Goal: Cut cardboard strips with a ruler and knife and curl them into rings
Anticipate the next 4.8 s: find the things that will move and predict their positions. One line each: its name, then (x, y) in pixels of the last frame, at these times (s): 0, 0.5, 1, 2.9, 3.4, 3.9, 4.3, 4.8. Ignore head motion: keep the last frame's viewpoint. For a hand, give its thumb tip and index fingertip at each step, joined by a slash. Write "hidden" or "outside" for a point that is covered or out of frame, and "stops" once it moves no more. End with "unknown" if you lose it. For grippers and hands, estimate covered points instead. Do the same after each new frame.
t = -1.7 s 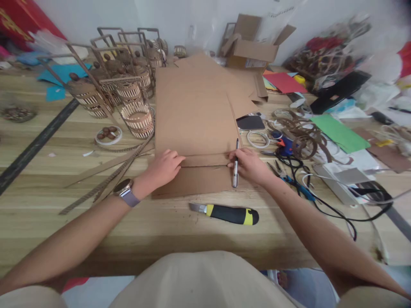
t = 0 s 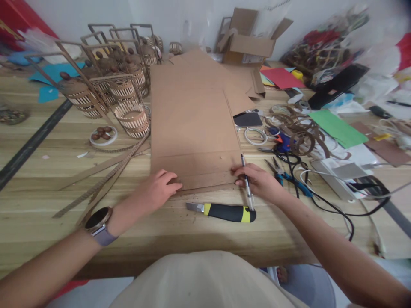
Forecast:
black and white marker pen: (247, 182) (249, 182) (249, 182) (229, 188) (280, 184) (260, 182) (256, 183) (246, 185)
left hand: (173, 187)/(180, 187) (173, 188)/(180, 187) (178, 183)/(177, 191) (183, 184)/(215, 181) (178, 183)/(221, 180) (177, 182)/(219, 181) (178, 182)/(218, 181) (190, 176)/(218, 181)
right hand: (237, 181)/(235, 179) (241, 180)/(238, 179) (240, 180)/(237, 180) (207, 185)/(205, 191) (256, 180)/(254, 184) (238, 180)/(235, 184) (236, 180)/(233, 186) (241, 183)/(237, 181)

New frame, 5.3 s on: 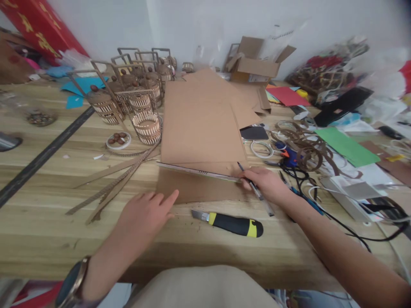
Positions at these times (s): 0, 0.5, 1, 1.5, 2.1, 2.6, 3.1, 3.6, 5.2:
black and white marker pen: (254, 187) (247, 175) (218, 147) stops
black and yellow utility knife: (229, 224) (229, 224) (229, 224) (229, 224) (229, 224) (240, 217) (253, 226) (251, 219) (247, 183)
straight cardboard ruler strip: (202, 172) (196, 160) (194, 161) (195, 156) (192, 159) stops
left hand: (165, 209)/(175, 194) (179, 234)/(188, 212) (185, 238)/(195, 217) (185, 238)/(195, 218) (182, 237)/(194, 217) (170, 202)/(178, 190) (173, 194)/(181, 187) (168, 191)/(176, 184) (204, 175)/(205, 158)
right hand: (244, 180)/(241, 184) (237, 166)/(234, 165) (224, 154)/(225, 148) (221, 161)/(217, 159) (221, 185)/(218, 180) (239, 219)/(230, 212) (239, 209)/(231, 206) (245, 217)/(232, 199) (214, 189)/(206, 189)

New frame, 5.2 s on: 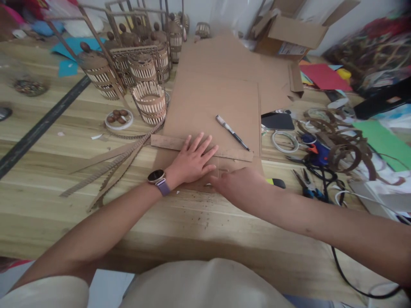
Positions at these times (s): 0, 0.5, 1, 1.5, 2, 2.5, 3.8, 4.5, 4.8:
black and yellow utility knife: (270, 182) (271, 185) (275, 185) (283, 187) (287, 187) (296, 190) (329, 196) (348, 200) (356, 203)
right hand: (226, 184)/(216, 183) (233, 187)/(219, 186) (234, 185)/(221, 186) (241, 188)/(226, 189) (246, 188)/(228, 187) (252, 190)/(232, 187) (275, 191)/(254, 188) (284, 191)/(267, 184) (289, 193)/(271, 188)

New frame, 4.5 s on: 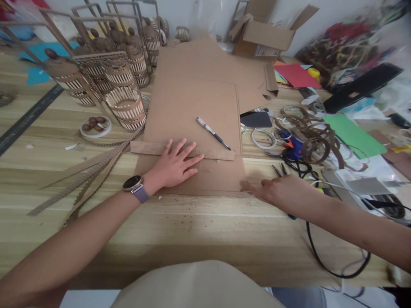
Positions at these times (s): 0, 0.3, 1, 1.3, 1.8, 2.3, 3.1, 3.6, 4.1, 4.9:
black and yellow utility knife: (317, 190) (324, 192) (243, 191) (214, 191) (193, 188) (244, 185) (270, 185) (299, 190) (321, 193) (215, 186)
right hand: (264, 186)/(249, 181) (269, 188)/(253, 184) (272, 185)/(271, 186) (217, 192)/(218, 189) (200, 188)/(202, 187) (208, 189)/(195, 184) (233, 188)/(217, 187) (252, 188)/(235, 187) (262, 188)/(254, 183) (218, 186)/(217, 183)

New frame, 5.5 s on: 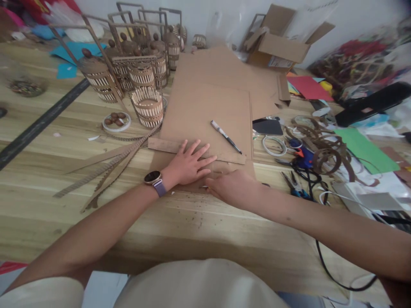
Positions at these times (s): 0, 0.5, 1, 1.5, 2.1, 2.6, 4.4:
black and yellow utility knife: (206, 187) hidden hidden hidden (195, 185) (191, 185) (264, 196)

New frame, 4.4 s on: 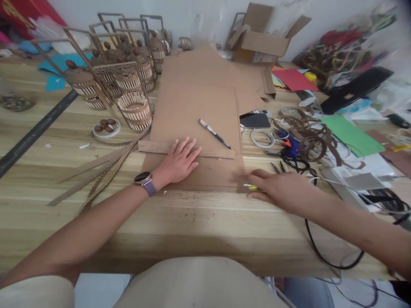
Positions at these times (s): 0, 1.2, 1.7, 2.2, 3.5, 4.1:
black and yellow utility knife: (254, 187) hidden hidden (269, 197) (185, 187) (235, 179)
left hand: (197, 163)/(200, 149) (164, 171)/(165, 157) (171, 175)/(171, 161) (180, 163)/(182, 149) unknown

